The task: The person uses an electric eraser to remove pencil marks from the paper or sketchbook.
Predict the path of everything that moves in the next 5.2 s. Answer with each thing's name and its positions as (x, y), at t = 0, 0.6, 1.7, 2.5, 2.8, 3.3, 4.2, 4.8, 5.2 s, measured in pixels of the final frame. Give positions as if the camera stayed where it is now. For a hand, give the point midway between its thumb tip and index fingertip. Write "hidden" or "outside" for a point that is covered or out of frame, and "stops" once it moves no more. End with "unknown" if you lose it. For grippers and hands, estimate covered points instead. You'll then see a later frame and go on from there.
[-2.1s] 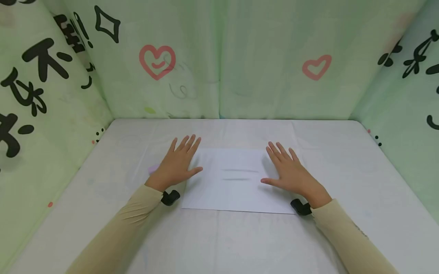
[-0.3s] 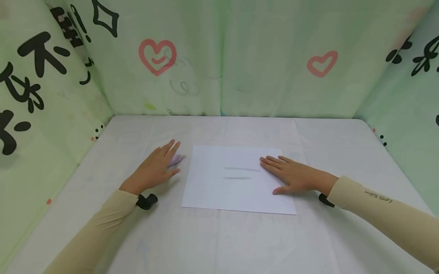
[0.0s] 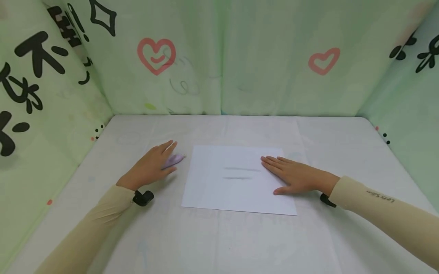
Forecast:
lilac electric eraser: (171, 161) (171, 161) (174, 159) (190, 165) (196, 165) (210, 164) (219, 158) (210, 163) (210, 161)
left hand: (183, 155) (175, 164) (175, 159) (192, 163) (197, 164) (210, 161) (219, 156) (211, 159) (211, 156)

